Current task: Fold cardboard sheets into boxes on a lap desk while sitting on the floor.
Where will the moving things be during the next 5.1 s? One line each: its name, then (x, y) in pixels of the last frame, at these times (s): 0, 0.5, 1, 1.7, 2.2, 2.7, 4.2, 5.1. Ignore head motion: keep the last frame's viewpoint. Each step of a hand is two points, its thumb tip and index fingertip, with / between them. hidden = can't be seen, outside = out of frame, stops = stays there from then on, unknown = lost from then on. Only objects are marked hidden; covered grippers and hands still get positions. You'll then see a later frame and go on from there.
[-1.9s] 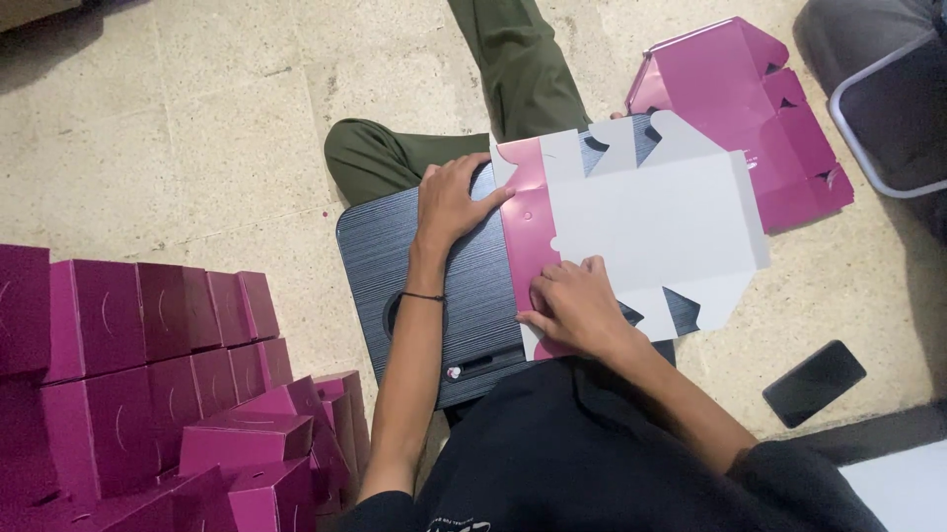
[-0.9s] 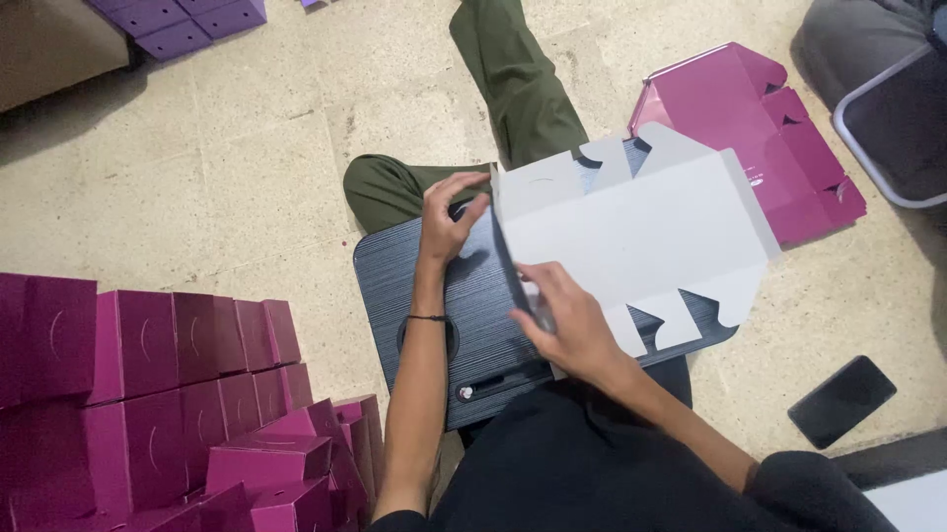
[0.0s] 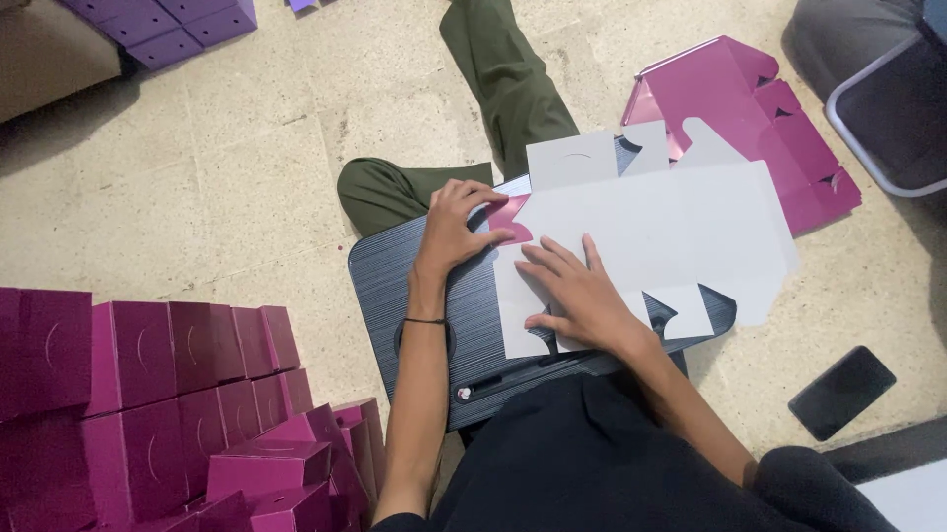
magenta and white cardboard box blank: (633, 239) (631, 238) (627, 242) (615, 244) (613, 241) (616, 241) (601, 228) (602, 220)
left hand: (516, 234)/(507, 199) (519, 241)/(504, 199) (503, 206)/(496, 209) (494, 202)/(510, 221) (528, 238)/(518, 214) (551, 253)/(531, 205) (519, 199)/(521, 198) (522, 204)/(520, 192)
right hand: (521, 326)/(519, 264) (504, 315)/(522, 241) (490, 329)/(503, 257) (480, 340)/(488, 268) (517, 286)/(546, 231) (516, 278)/(560, 226) (606, 350)/(573, 270) (572, 269)/(595, 249)

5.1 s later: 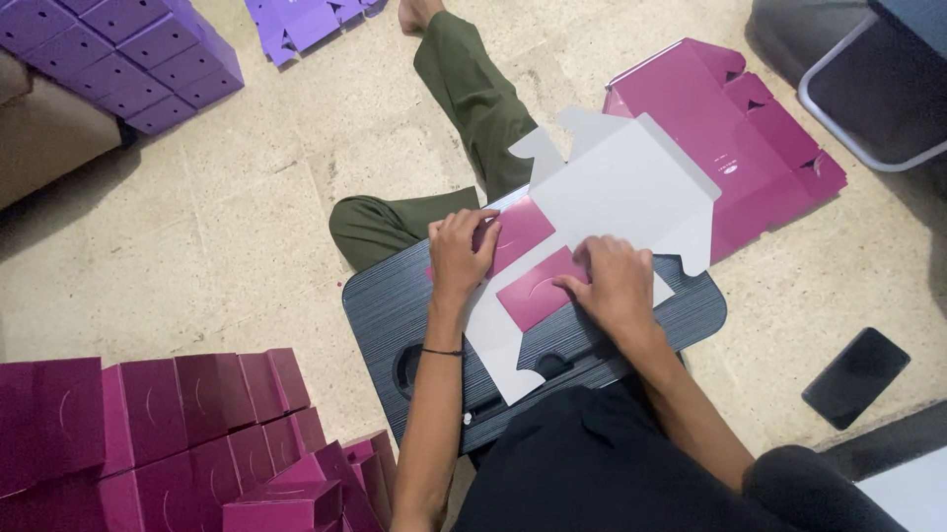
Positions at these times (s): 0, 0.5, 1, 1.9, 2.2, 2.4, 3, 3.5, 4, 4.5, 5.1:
magenta and white cardboard box blank: (580, 233) (577, 227) (577, 226) (574, 225) (589, 227) (591, 224) (588, 221) (589, 220) (586, 221) (586, 230) (555, 248)
left hand: (500, 227)/(498, 215) (552, 257)/(531, 207) (554, 257)/(532, 206) (552, 257)/(532, 205) (568, 261)/(546, 207) (570, 256)/(546, 202) (557, 262)/(528, 210) (537, 328)/(529, 230) (536, 330)/(529, 229) (538, 309)/(529, 230) (468, 324)/(481, 254)
right hand: (558, 284)/(578, 262) (593, 265)/(601, 259) (579, 283)/(591, 286) (569, 372)/(544, 339) (535, 396)/(525, 361) (553, 403)/(528, 352) (542, 337)/(544, 322) (560, 327)/(571, 312) (563, 319)/(553, 324) (527, 342)/(548, 331) (553, 343)/(559, 321)

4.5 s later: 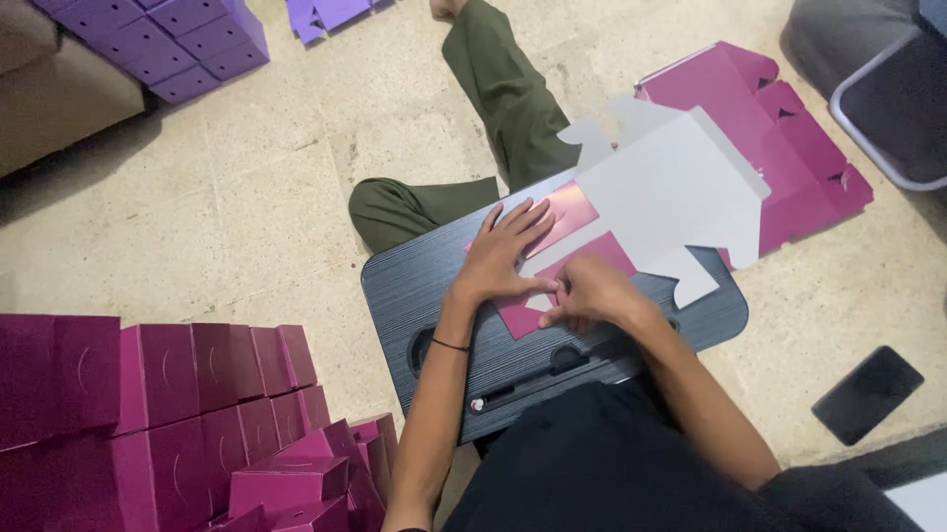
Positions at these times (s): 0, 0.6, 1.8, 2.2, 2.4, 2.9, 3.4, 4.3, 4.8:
magenta and white cardboard box blank: (614, 222) (579, 239) (557, 227) (552, 235) (548, 240) (550, 240) (546, 239) (538, 240) (478, 247)
left hand: (559, 298)/(555, 219) (487, 309)/(504, 240) (553, 257)/(559, 223) (539, 263)/(539, 244) (553, 259)/(535, 247) (563, 260)/(545, 212) (559, 258)/(543, 211) (544, 259)/(531, 212) (485, 268)/(511, 223)
right hand: (546, 330)/(567, 321) (574, 331)/(582, 310) (613, 276)/(612, 278) (592, 278)/(601, 278) (585, 279)/(597, 274) (572, 288)/(589, 279) (581, 293)/(599, 282) (570, 301)/(571, 292) (578, 300)/(585, 295)

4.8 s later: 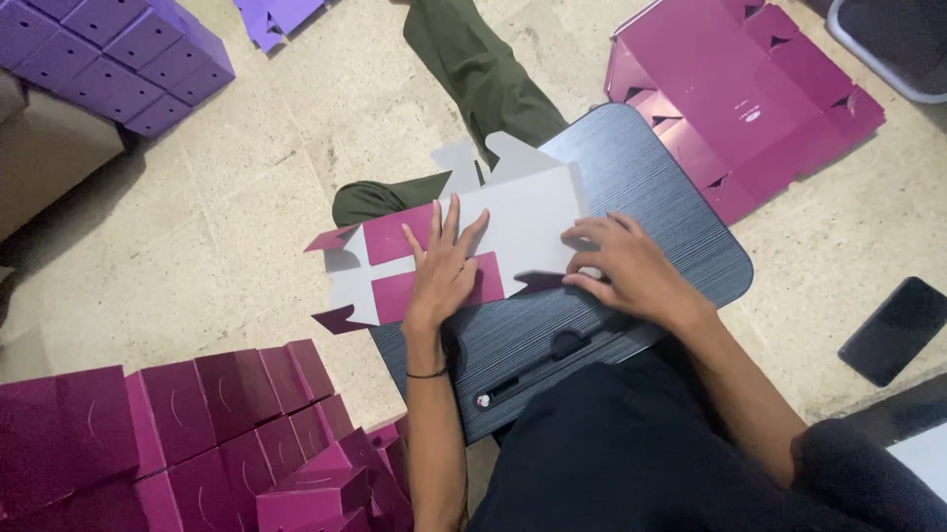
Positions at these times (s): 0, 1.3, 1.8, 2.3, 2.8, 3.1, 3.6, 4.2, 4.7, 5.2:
magenta and white cardboard box blank: (459, 244) (473, 240) (473, 243) (468, 246) (455, 260) (456, 263) (456, 261) (455, 262) (462, 250) (467, 245)
left hand: (470, 264)/(489, 214) (543, 260)/(496, 214) (542, 261)/(497, 212) (549, 268)/(548, 195) (569, 265)/(583, 232) (582, 276)/(579, 234) (580, 268)/(575, 237) (560, 249)/(566, 223) (566, 269)/(570, 229) (552, 262)/(545, 248)
right hand: (568, 283)/(576, 277) (544, 279)/(609, 183) (611, 254)/(629, 183) (587, 250)/(583, 220) (591, 235)/(590, 231) (575, 188)/(588, 181) (576, 198)/(590, 194) (591, 281)/(605, 274) (594, 258)/(605, 233) (590, 255)/(589, 231)

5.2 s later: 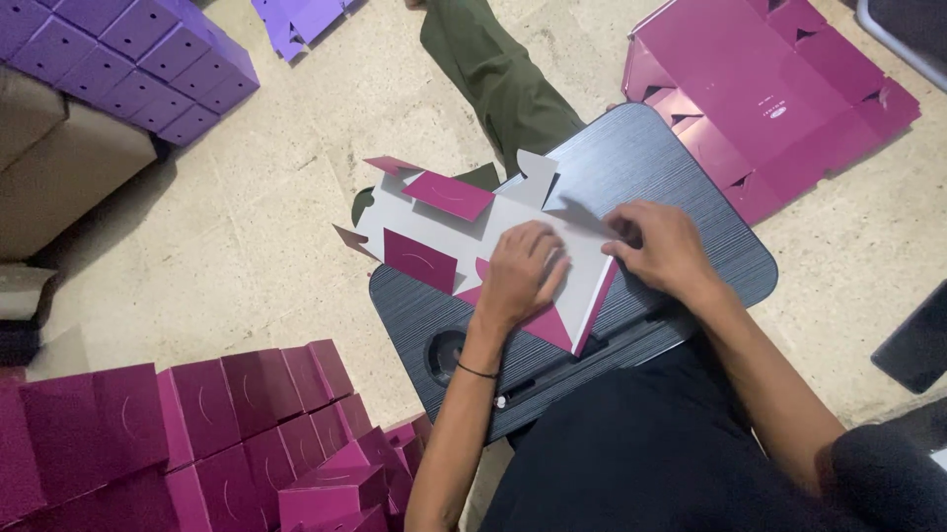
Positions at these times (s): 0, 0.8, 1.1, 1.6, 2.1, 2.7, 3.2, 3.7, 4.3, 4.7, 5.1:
magenta and white cardboard box blank: (482, 244) (483, 243) (482, 242) (486, 242) (505, 245) (527, 249) (525, 251) (524, 249) (538, 255) (551, 213) (514, 192)
left hand: (568, 261)/(561, 247) (560, 255)/(560, 248) (564, 254)/(562, 248) (561, 252)/(562, 248) (583, 275)/(588, 265) (561, 260)/(552, 269) (567, 259)/(557, 267) (568, 259)/(556, 264) (577, 288)/(568, 259) (534, 274)/(555, 259) (469, 227)/(479, 238)
right hand: (606, 253)/(606, 229) (576, 209)/(595, 209) (552, 211)/(574, 213) (618, 238)/(639, 239) (658, 288)/(671, 270) (598, 239)/(591, 237) (584, 218)/(592, 210) (579, 221)/(590, 220) (613, 272)/(624, 255) (638, 206)/(658, 170) (644, 203)/(643, 182)

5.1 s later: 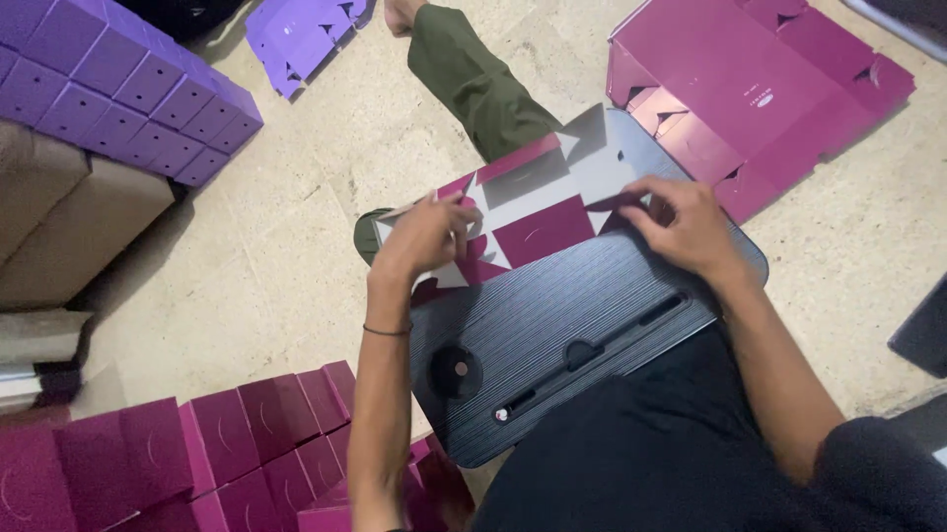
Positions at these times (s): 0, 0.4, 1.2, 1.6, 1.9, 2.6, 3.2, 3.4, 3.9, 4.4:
magenta and white cardboard box blank: (496, 210) (485, 211) (483, 208) (481, 208) (483, 206) (486, 198) (483, 205) (485, 201) (503, 200) (509, 194)
left hand: (457, 246)/(467, 256) (494, 235)/(484, 226) (510, 238)/(501, 254) (509, 236)/(501, 258) (522, 242)/(505, 252) (512, 242)/(506, 235) (503, 238)/(502, 224) (499, 239)/(502, 223) (475, 237)/(471, 221) (485, 240)/(441, 209)
right hand: (623, 208)/(620, 188) (628, 216)/(612, 215) (613, 218)/(618, 202) (599, 222)/(600, 221) (592, 223)/(599, 222) (596, 224)/(593, 224) (583, 224)/(571, 227) (571, 226)/(568, 215) (582, 212)/(607, 227) (590, 206)/(612, 224)

